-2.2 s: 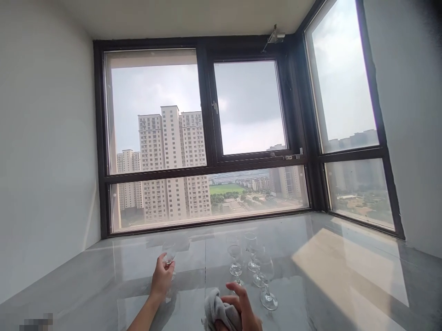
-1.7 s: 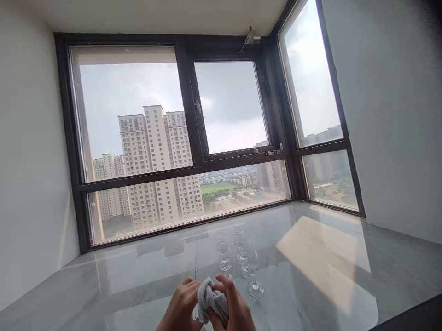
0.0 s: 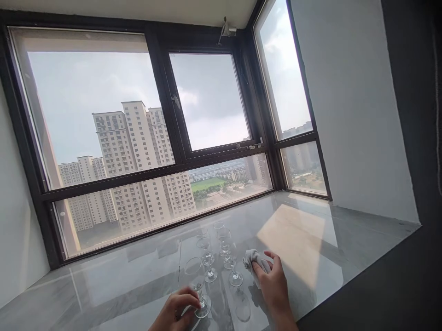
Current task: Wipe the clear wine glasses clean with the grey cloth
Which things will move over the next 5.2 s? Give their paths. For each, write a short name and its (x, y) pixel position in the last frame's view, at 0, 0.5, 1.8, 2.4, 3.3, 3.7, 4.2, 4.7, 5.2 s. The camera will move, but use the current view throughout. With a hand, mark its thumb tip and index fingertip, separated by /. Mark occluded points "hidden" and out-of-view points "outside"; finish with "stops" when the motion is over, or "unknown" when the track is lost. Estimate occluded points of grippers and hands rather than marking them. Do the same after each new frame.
clear wine glass: (197, 283) (173, 273) (136, 276) stops
clear wine glass: (209, 262) (209, 262) (209, 262) (204, 262) (126, 291) (124, 292) stops
clear wine glass: (233, 265) (233, 265) (233, 265) (233, 265) (233, 265) (233, 265) (233, 265) (233, 265) (208, 285)
left hand: (195, 309)/(198, 308) (177, 288)/(183, 286) (213, 303)/(210, 283) (219, 294)/(215, 276) (143, 316)/(139, 304) (141, 317)/(133, 303) (142, 315)/(137, 304) (212, 319)/(215, 299) (227, 327)/(224, 300)

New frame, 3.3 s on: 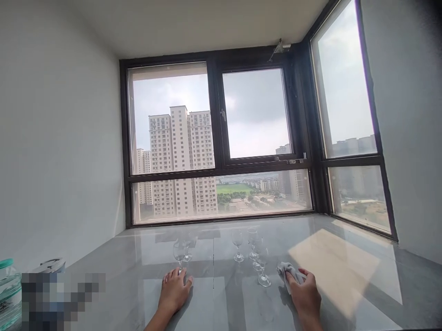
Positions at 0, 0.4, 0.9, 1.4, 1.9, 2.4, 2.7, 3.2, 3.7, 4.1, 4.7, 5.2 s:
clear wine glass: (262, 265) (262, 265) (262, 265) (262, 265) (244, 274) (171, 273) (174, 268) stops
clear wine glass: (238, 246) (238, 246) (238, 246) (238, 246) (238, 246) (238, 246) (238, 246) (238, 246) (213, 244) (205, 243) stops
clear wine glass: (256, 252) (256, 252) (256, 252) (256, 252) (256, 252) (256, 252) (256, 252) (256, 252) (256, 252) (256, 252) (258, 250) (210, 258)
left hand: (190, 278)/(186, 270) (188, 278)/(182, 267) (190, 278)/(184, 269) (244, 300)/(247, 288) (257, 310)/(255, 291) (176, 301)/(177, 285) unknown

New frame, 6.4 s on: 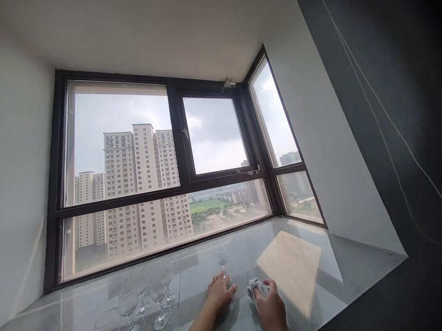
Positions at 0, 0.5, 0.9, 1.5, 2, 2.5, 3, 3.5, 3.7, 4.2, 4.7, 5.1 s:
grey cloth: (256, 289) (256, 290) (255, 291) (255, 287) (218, 272) (231, 271) (226, 288) (226, 285) (238, 280) (234, 280) (225, 291) (218, 302)
clear wine glass: (223, 263) (185, 319) outside (214, 281) (213, 287) (205, 278) (207, 283) (209, 280) (216, 270) (217, 263) stops
left hand: (234, 286)/(229, 276) outside outside (210, 301)/(214, 293) (212, 303)/(217, 295) (206, 291)/(208, 293) (210, 295)/(210, 300) (212, 290)/(212, 294) (219, 280)/(220, 281) (208, 287)/(209, 279) (166, 295)/(154, 290) (168, 297)/(150, 298)
right hand: (258, 284)/(261, 283) (257, 284)/(262, 283) (257, 284)/(262, 284) (254, 284)/(261, 283) (222, 275)/(219, 259) (233, 264)/(240, 260) (225, 280)/(232, 270) (227, 285)/(233, 273) (239, 276)/(247, 270) (234, 279)/(240, 269) (228, 289)/(230, 275) (225, 303)/(219, 288)

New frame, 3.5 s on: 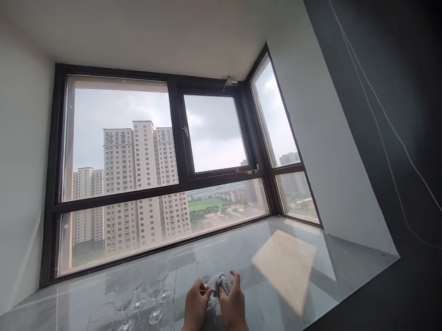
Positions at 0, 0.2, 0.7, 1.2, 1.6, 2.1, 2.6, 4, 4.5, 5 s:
grey cloth: (222, 284) (234, 280) (230, 279) (221, 290) (214, 300) (211, 297) (211, 295) (244, 271) (244, 270) (236, 272)
clear wine glass: (155, 298) (155, 298) (155, 298) (155, 298) (155, 293) (167, 291) (187, 280) (219, 279) (221, 270) (219, 272)
clear wine glass: (205, 279) (212, 268) (211, 259) stops
left hand: (208, 289)/(208, 293) (215, 279)/(216, 280) (204, 286)/(205, 277) (163, 293)/(151, 288) (164, 295)/(146, 296) (166, 298)/(160, 292) (188, 289)/(185, 278) (224, 285)/(221, 297) (225, 286)/(225, 283) (188, 280)/(189, 280)
right hand: (223, 284)/(229, 273) (235, 276)/(243, 270) (230, 278)/(237, 268) (224, 288)/(226, 274) (221, 301)/(215, 287) (216, 295)/(214, 279) (219, 296)/(213, 277) (246, 271)/(253, 263) (245, 271)/(252, 262) (234, 272)/(243, 262)

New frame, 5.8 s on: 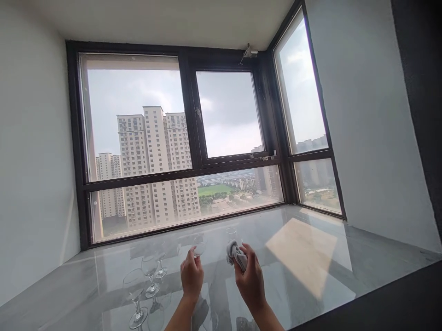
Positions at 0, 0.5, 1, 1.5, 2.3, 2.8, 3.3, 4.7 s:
grey cloth: (236, 255) (233, 254) (251, 248) (239, 250) (218, 253) (199, 260) (193, 270) (211, 275)
clear wine glass: (135, 296) (135, 296) (135, 296) (135, 296) (135, 296) (135, 296) (135, 296) (189, 269)
clear wine glass: (199, 247) (222, 259) (217, 253) (223, 271) hidden hidden (239, 268) (239, 268)
left hand: (195, 257)/(196, 249) (212, 267)/(220, 259) (212, 259)/(215, 252) (233, 281)/(235, 276) unknown
right hand: (237, 258)/(241, 245) (236, 260)/(234, 242) (250, 247)/(258, 241) (239, 253)/(242, 244) (221, 262)/(222, 247) (199, 264)/(204, 251) (194, 275)/(200, 258) (218, 282)/(218, 259)

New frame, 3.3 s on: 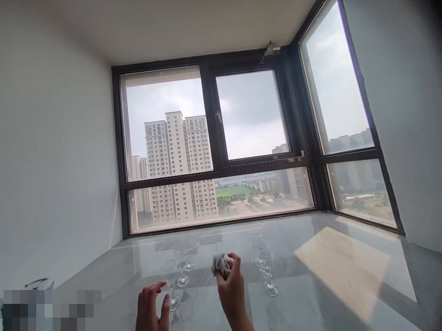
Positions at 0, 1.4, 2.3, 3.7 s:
grey cloth: (221, 266) (239, 274) (258, 296) (255, 297)
clear wine glass: (182, 265) (182, 265) (182, 265) (188, 258)
clear wine glass: (171, 282) (217, 265) (237, 244) (238, 248)
left hand: (166, 295)/(166, 286) (225, 277)/(224, 277) (245, 258)/(240, 255) (189, 269)/(188, 261)
right hand: (222, 271)/(227, 256) (245, 282)/(244, 259) (264, 306)/(271, 281) (266, 308)/(264, 281)

